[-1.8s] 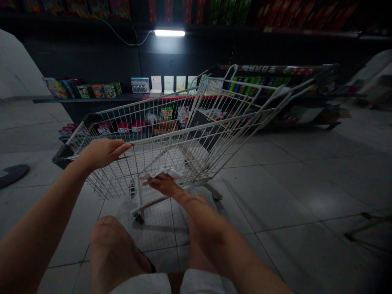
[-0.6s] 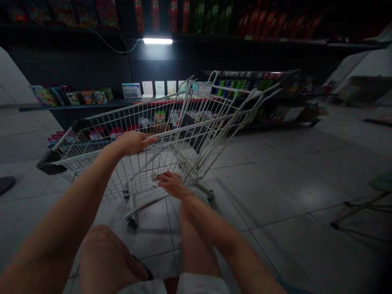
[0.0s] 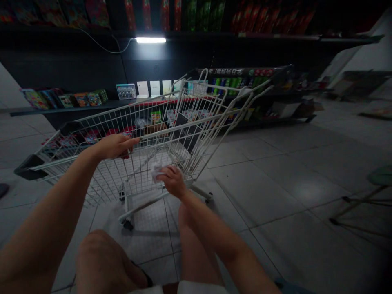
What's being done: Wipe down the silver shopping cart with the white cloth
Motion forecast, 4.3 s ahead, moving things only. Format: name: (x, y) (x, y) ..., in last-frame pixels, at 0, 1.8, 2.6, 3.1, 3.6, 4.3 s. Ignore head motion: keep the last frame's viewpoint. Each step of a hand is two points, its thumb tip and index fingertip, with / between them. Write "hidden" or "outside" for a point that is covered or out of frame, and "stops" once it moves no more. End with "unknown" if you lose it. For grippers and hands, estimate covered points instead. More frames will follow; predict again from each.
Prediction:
silver shopping cart: (156, 147) (131, 157) (127, 155) (126, 155) (119, 159) (118, 150)
white cloth: (162, 172) (159, 175) (190, 122) (213, 95) (204, 117) (164, 138)
left hand: (140, 140)/(132, 154) (146, 137)/(131, 152) (144, 137)/(131, 151) (139, 138)/(127, 151) (127, 142)/(117, 155) (169, 145)/(170, 136)
right hand: (161, 175)/(157, 176) (158, 176)/(157, 174) (191, 133)/(186, 128) (214, 106)/(210, 98) (208, 124)/(203, 118) (168, 149)/(164, 151)

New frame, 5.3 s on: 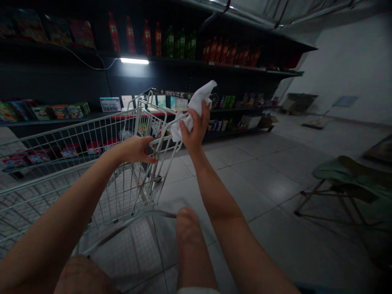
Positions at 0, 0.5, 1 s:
white cloth: (194, 109) (184, 125) (147, 206)
right hand: (182, 121)/(186, 110) (180, 139)/(175, 125) (150, 205)/(143, 203)

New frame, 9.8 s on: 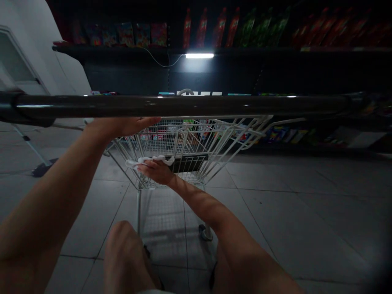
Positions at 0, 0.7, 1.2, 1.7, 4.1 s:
silver shopping cart: (175, 151) (172, 150) (175, 149) (178, 148) (189, 145)
white cloth: (150, 163) (152, 171) (170, 171) (182, 176) (215, 165)
left hand: (157, 117)/(154, 108) (159, 117)/(154, 103) (160, 118)/(154, 103) (160, 117)/(154, 100) (200, 115)/(189, 103)
right hand: (145, 172)/(138, 170) (153, 179)/(147, 178) (170, 178)/(164, 176) (184, 183)/(183, 184) (216, 171)/(214, 163)

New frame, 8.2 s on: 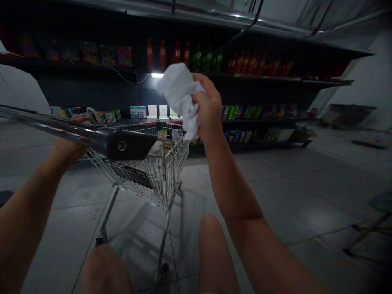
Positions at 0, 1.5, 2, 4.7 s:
silver shopping cart: (144, 163) (164, 161) (164, 157) (138, 167)
left hand: (100, 141)/(95, 129) (133, 149)/(134, 139) (134, 146)/(132, 140) (131, 152)/(124, 156)

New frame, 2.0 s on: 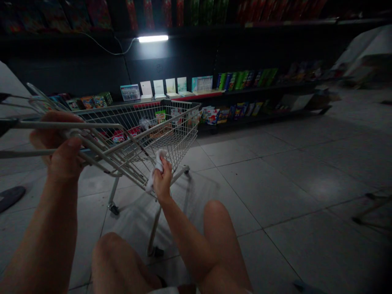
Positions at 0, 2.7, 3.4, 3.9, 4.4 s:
silver shopping cart: (141, 149) (122, 160) (118, 160) (118, 164) (120, 163)
white cloth: (156, 168) hidden (111, 160) (118, 156) (117, 150)
left hand: (82, 139)/(84, 129) (108, 144)/(105, 148) (100, 147)/(97, 156) (101, 147)/(99, 155) (98, 149)/(93, 159)

